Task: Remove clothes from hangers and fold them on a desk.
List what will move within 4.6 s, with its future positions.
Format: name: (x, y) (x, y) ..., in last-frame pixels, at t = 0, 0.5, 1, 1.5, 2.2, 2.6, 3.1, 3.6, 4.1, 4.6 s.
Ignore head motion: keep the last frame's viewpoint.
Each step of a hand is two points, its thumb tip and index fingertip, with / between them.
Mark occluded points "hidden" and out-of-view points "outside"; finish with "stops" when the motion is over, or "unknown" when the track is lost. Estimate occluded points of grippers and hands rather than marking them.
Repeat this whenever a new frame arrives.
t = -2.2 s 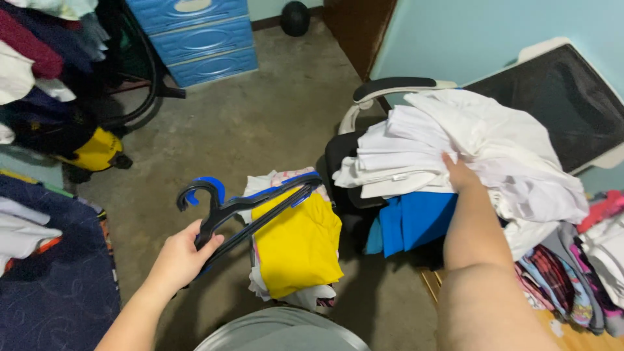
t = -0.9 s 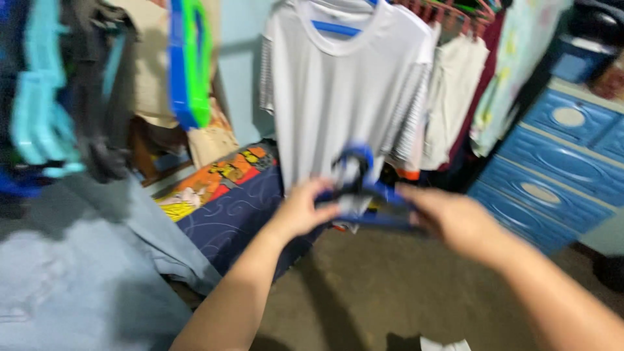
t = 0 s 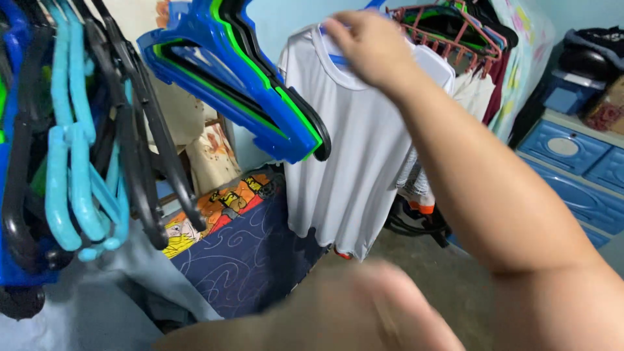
bunch of white T-shirts: (351, 141) (353, 145) (372, 168) (383, 300) (392, 348) (373, 336) (359, 345) outside (340, 334) (314, 313)
bunch of blue hangers: (346, 54) (361, 43) (369, 68) (424, 236) (425, 309) (424, 255) (385, 292) (358, 274) (373, 87) (319, 43)
left hand: (388, 277)/(410, 274) (389, 278)/(395, 255) (329, 252)/(325, 239) (339, 265)/(335, 249) (400, 316)/(391, 320) (348, 285)/(347, 285) (371, 296)/(346, 273) (358, 285)/(363, 297) (341, 282)/(337, 276) (319, 261)/(316, 260)
right hand: (327, 31)/(337, 19) (388, 52)/(411, 55) (410, 91)/(437, 81) (459, 251)/(470, 235) (442, 293)/(437, 305) (468, 250)/(450, 254) (450, 249)/(434, 258) (399, 286)/(396, 268) (402, 91)/(405, 75) (327, 36)/(333, 20)

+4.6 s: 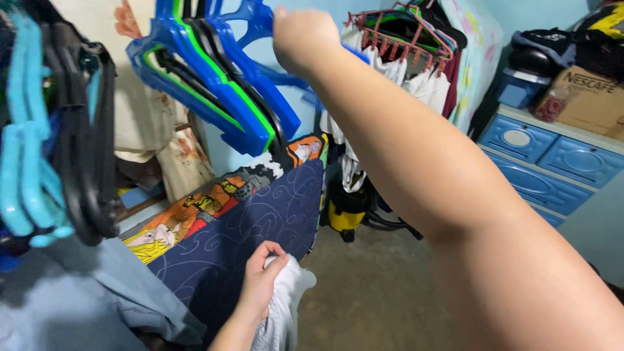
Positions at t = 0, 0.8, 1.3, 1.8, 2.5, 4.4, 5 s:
bunch of white T-shirts: (283, 307) (404, 336) outside outside hidden (510, 191) hidden
bunch of blue hangers: (273, 44) (268, 90) stops
white tote bags with blue logos: (385, 148) (385, 148) (385, 148) (385, 148) (385, 148) (335, 130) (340, 101)
PASIG tote bag with navy handles: (429, 93) (429, 93) (429, 93) (429, 93) (429, 93) (429, 93) (373, 92)
left hand: (286, 257)/(283, 256) (429, 303)/(426, 295) outside outside (334, 240)/(342, 233) (299, 150)/(281, 146) (342, 157)/(330, 145)
right hand: (281, 37)/(286, 22) outside/(372, 320) unknown

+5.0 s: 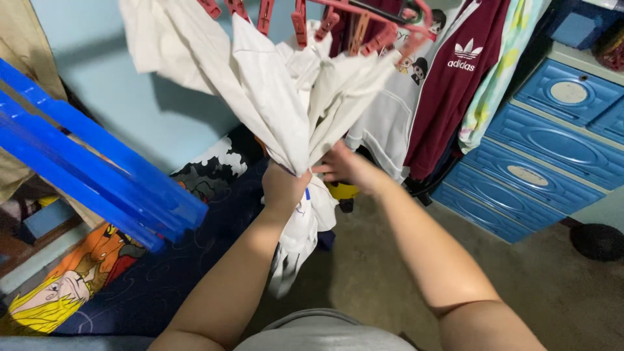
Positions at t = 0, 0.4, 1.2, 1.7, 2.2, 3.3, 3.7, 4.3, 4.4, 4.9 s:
white tote bags with blue logos: (278, 127) (281, 127) (271, 136) (270, 135) (268, 138) (277, 201) (261, 212) (279, 215) (281, 218) (274, 259)
PASIG tote bag with navy handles: (346, 102) (351, 106) (345, 125) (350, 123) (353, 141) (327, 241) (304, 248) (290, 293) (291, 296) (286, 316)
pink clip hanger: (327, 15) (325, 8) outside outside outside (327, 16) (310, 15) (305, 16) (309, 22) (249, 68)
left hand: (317, 168)/(300, 148) (307, 168)/(292, 155) (299, 180)/(282, 164) (300, 189)/(284, 170) (291, 199)/(279, 183) (286, 240)/(278, 222) (267, 251)/(255, 227) (255, 267)/(244, 232) (254, 268)/(243, 234) (248, 295)/(241, 265)
right hand: (345, 133)/(318, 144) (434, 30)/(418, 37) (398, 29)/(383, 32) (394, 30)/(380, 31) (407, 31)/(391, 37) (281, 49)/(269, 44) (254, 94)/(267, 84) (241, 84)/(247, 56) (243, 117)/(241, 79) (251, 96)/(243, 56)

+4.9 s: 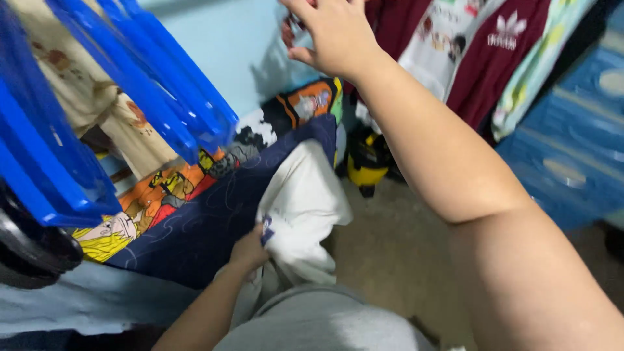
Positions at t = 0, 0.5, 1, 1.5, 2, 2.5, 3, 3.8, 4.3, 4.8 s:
white tote bags with blue logos: (297, 219) (315, 243) (437, 348) outside outside hidden hidden hidden hidden hidden
PASIG tote bag with navy handles: (307, 265) (311, 293) outside outside hidden hidden hidden hidden hidden hidden
left hand: (271, 251)/(267, 223) (286, 254)/(288, 229) outside/(427, 324) outside unknown
right hand: (293, 53)/(290, 12) outside outside outside outside unknown

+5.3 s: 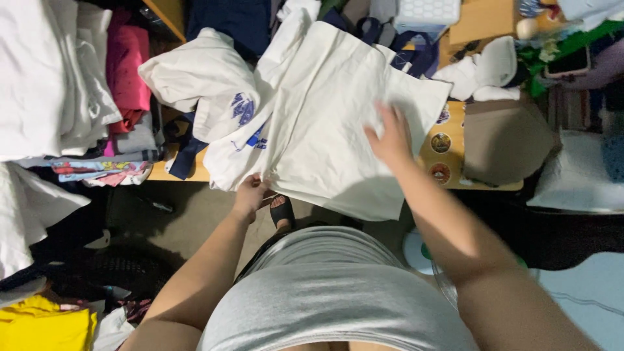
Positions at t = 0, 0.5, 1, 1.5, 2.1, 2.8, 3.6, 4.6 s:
PASIG tote bag with navy handles: (346, 122) (332, 138) (401, 70) (362, 127) (359, 122) (351, 123) (352, 131) (358, 123)
left hand: (267, 180)/(266, 179) (257, 178)/(257, 174) (238, 108)/(232, 98) (288, 180)/(276, 166) (271, 130)/(267, 135) (282, 153)/(282, 146) (288, 182)/(269, 170) (294, 141)/(289, 146)
right hand: (366, 127)/(378, 103) (359, 54)/(368, 54) (577, 99)/(572, 86) (430, 162)/(423, 159) (428, 159)/(428, 152) (418, 168)/(416, 165) (416, 177)/(426, 166) (442, 154)/(456, 139)

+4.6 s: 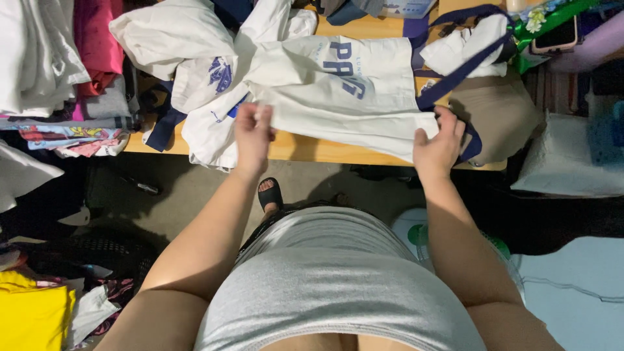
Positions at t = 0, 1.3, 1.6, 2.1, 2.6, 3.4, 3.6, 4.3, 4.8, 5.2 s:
PASIG tote bag with navy handles: (336, 93) (334, 94) (335, 99) (337, 102) (327, 104) (331, 106) (328, 109) (338, 92) (345, 90) (351, 94)
left hand: (271, 109)/(266, 115) (332, 133)/(327, 120) (340, 129)/(328, 114) (325, 127)/(317, 128) (299, 136)/(281, 122) (261, 115)/(262, 108) (255, 117)/(262, 109) (272, 128)/(268, 106) (299, 129)/(309, 119) (336, 162)/(348, 133)
right hand: (421, 128)/(434, 112) (335, 117)/(332, 113) (351, 110)/(342, 103) (378, 89)/(375, 88) (333, 94)/(332, 88) (376, 142)/(383, 132) (369, 146)/(375, 144) (396, 117)/(403, 108) (409, 141)/(419, 134) (394, 164)/(382, 171)

